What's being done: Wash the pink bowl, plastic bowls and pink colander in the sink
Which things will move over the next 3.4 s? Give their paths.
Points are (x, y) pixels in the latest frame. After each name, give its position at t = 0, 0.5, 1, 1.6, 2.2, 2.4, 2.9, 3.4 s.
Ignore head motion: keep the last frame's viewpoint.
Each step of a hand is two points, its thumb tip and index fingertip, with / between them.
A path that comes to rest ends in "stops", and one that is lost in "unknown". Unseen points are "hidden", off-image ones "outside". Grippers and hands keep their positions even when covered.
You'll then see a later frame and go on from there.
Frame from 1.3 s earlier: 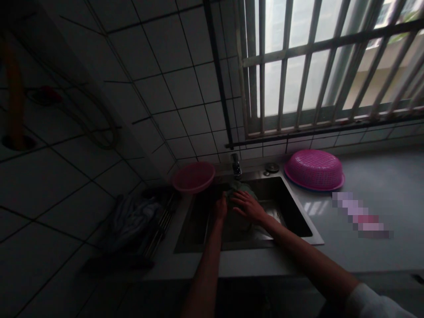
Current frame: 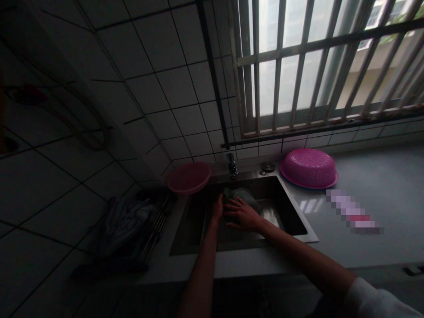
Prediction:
green dishcloth: (231, 198) (230, 200) (236, 189) (232, 200) (242, 188) (245, 187) (237, 194) (239, 192)
right hand: (229, 221)/(223, 211) (228, 222)/(224, 212) (232, 211)/(229, 199) (234, 210)/(230, 200) (242, 195)/(239, 188) (242, 197)/(240, 187) (237, 204)/(235, 192) (239, 201)/(237, 190)

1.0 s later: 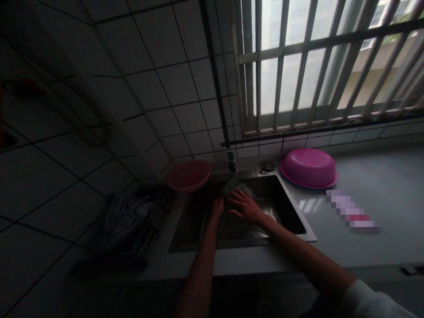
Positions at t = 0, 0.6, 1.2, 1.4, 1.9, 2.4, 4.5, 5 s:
green dishcloth: (236, 189) (231, 200) (241, 187) (244, 187) (237, 193) (239, 192) (233, 199) hidden
left hand: (227, 192)/(229, 200) (220, 196)/(225, 201) (218, 191)/(225, 199) (222, 190)/(226, 199) (216, 196)/(219, 192) (220, 191)/(225, 202) unknown
right hand: (232, 211)/(228, 198) (234, 210)/(229, 200) (242, 195)/(238, 188) (241, 196)/(240, 187) (237, 203)/(235, 192) (238, 201)/(236, 189) (231, 214)/(224, 206) unknown

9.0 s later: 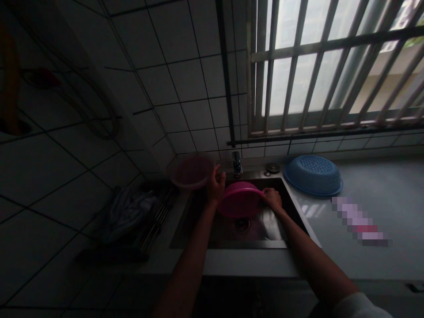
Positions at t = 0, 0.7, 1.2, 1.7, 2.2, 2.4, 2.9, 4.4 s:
left hand: (223, 173)/(220, 166) (238, 155)/(242, 150) unknown
right hand: (259, 194)/(261, 195) (258, 194)/(260, 197) (257, 197)/(259, 197) (262, 199)/(267, 199) (260, 202)/(267, 200) (260, 203)/(267, 201) unknown

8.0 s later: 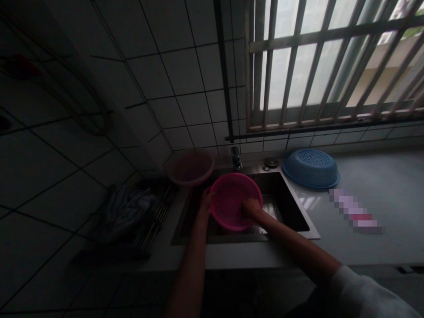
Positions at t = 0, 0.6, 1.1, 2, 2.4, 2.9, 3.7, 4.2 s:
green dishcloth: (246, 210) (260, 183) (265, 185) (267, 183) (258, 189) (269, 182) hidden hidden
right hand: (242, 213)/(242, 208) (265, 176)/(261, 176) (261, 179)/(262, 175) (263, 171)/(267, 180) (254, 183)/(255, 180) (269, 167)/(270, 177) (260, 174)/(268, 180) (261, 177)/(269, 181)

